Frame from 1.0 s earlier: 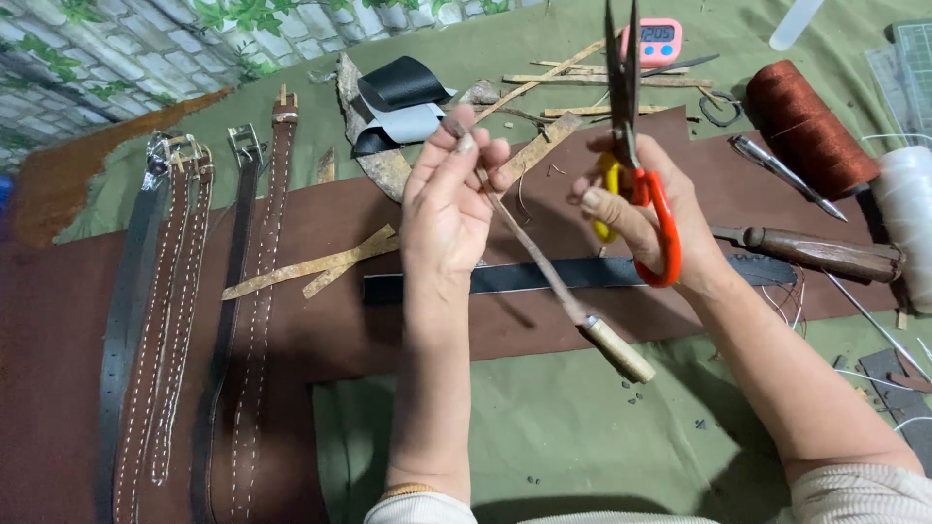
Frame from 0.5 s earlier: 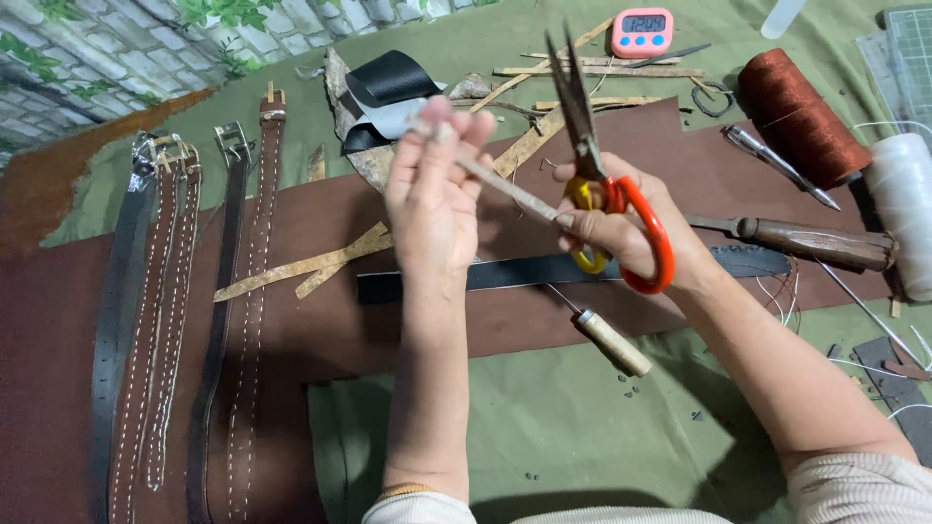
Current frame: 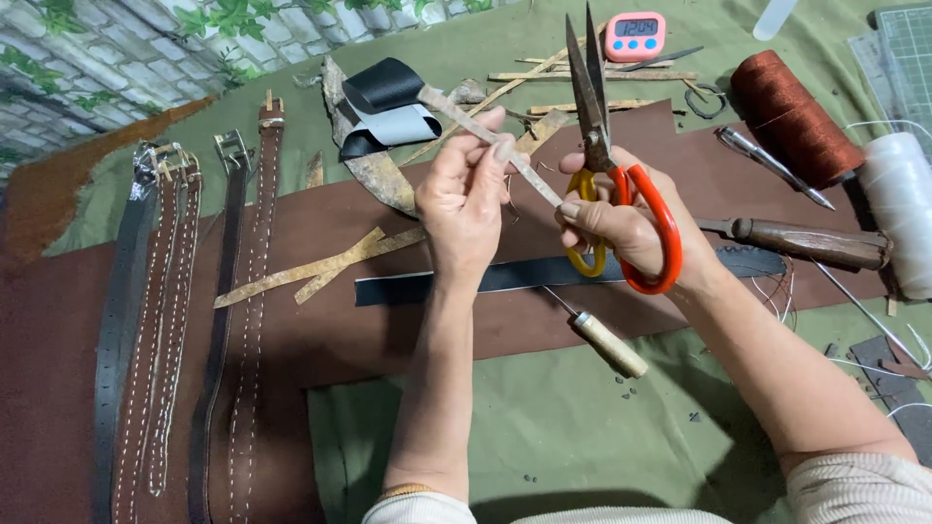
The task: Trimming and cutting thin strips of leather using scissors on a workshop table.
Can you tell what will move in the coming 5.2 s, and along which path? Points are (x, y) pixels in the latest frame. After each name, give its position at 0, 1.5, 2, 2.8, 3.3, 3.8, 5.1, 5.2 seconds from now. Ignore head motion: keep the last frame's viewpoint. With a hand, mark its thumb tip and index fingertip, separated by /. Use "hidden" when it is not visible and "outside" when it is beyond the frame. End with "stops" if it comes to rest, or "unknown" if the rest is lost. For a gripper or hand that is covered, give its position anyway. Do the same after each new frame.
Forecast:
scissors with red and yellow handles: (599, 153) (627, 170) (619, 170) (642, 140) (666, 127) (683, 142) (670, 154) (670, 154)
thin tan leather strip: (498, 146) (540, 168) (545, 171) (543, 163) (586, 158) (597, 167) (580, 162) (578, 161)
left hand: (503, 146)/(504, 121) (539, 166)/(557, 159) (543, 167)/(569, 163) (518, 156)/(516, 130) (550, 180)/(583, 144) (552, 200)/(572, 168) (569, 212)/(582, 145) (562, 210)/(578, 141)
right hand: (565, 211)/(565, 168) (581, 221)/(580, 177) (578, 226)/(582, 177) (587, 182)/(593, 135) (609, 174)/(629, 120) (628, 165)/(664, 114) (602, 187)/(640, 128) (603, 186)/(638, 128)

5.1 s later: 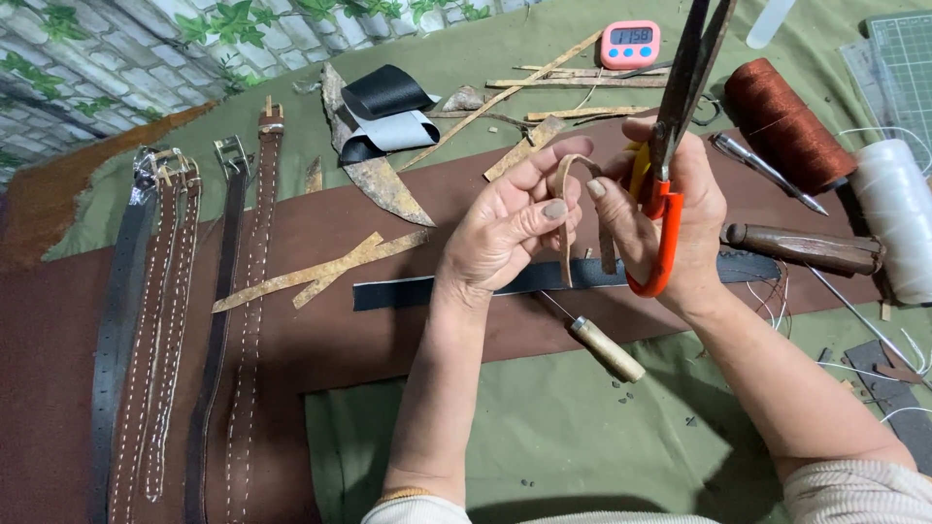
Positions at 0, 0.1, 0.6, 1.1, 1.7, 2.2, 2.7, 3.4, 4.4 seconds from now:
scissors with red and yellow handles: (664, 148) (665, 149) (671, 150) (670, 149) (663, 149) (689, 138) (621, 177) (663, 171) (690, 180)
thin tan leather strip: (577, 157) (574, 156) (581, 149) (583, 147) (570, 128) (476, 133) (514, 141) (576, 148) (544, 146)
left hand: (565, 206)/(579, 141) (559, 204)/(574, 137) (563, 209)/(570, 132) (566, 212)/(569, 134) (549, 194)/(546, 127) (503, 153)/(459, 104) (534, 169)/(508, 120) (575, 206)/(567, 131) (541, 177)/(556, 132)
right hand: (598, 181)/(634, 123) (598, 180)/(633, 123) (603, 184)/(634, 127) (601, 183)/(636, 127) (603, 185)/(622, 133) (612, 167)/(647, 128) (562, 231)/(582, 172) (594, 221)/(615, 157) (613, 220)/(639, 157)

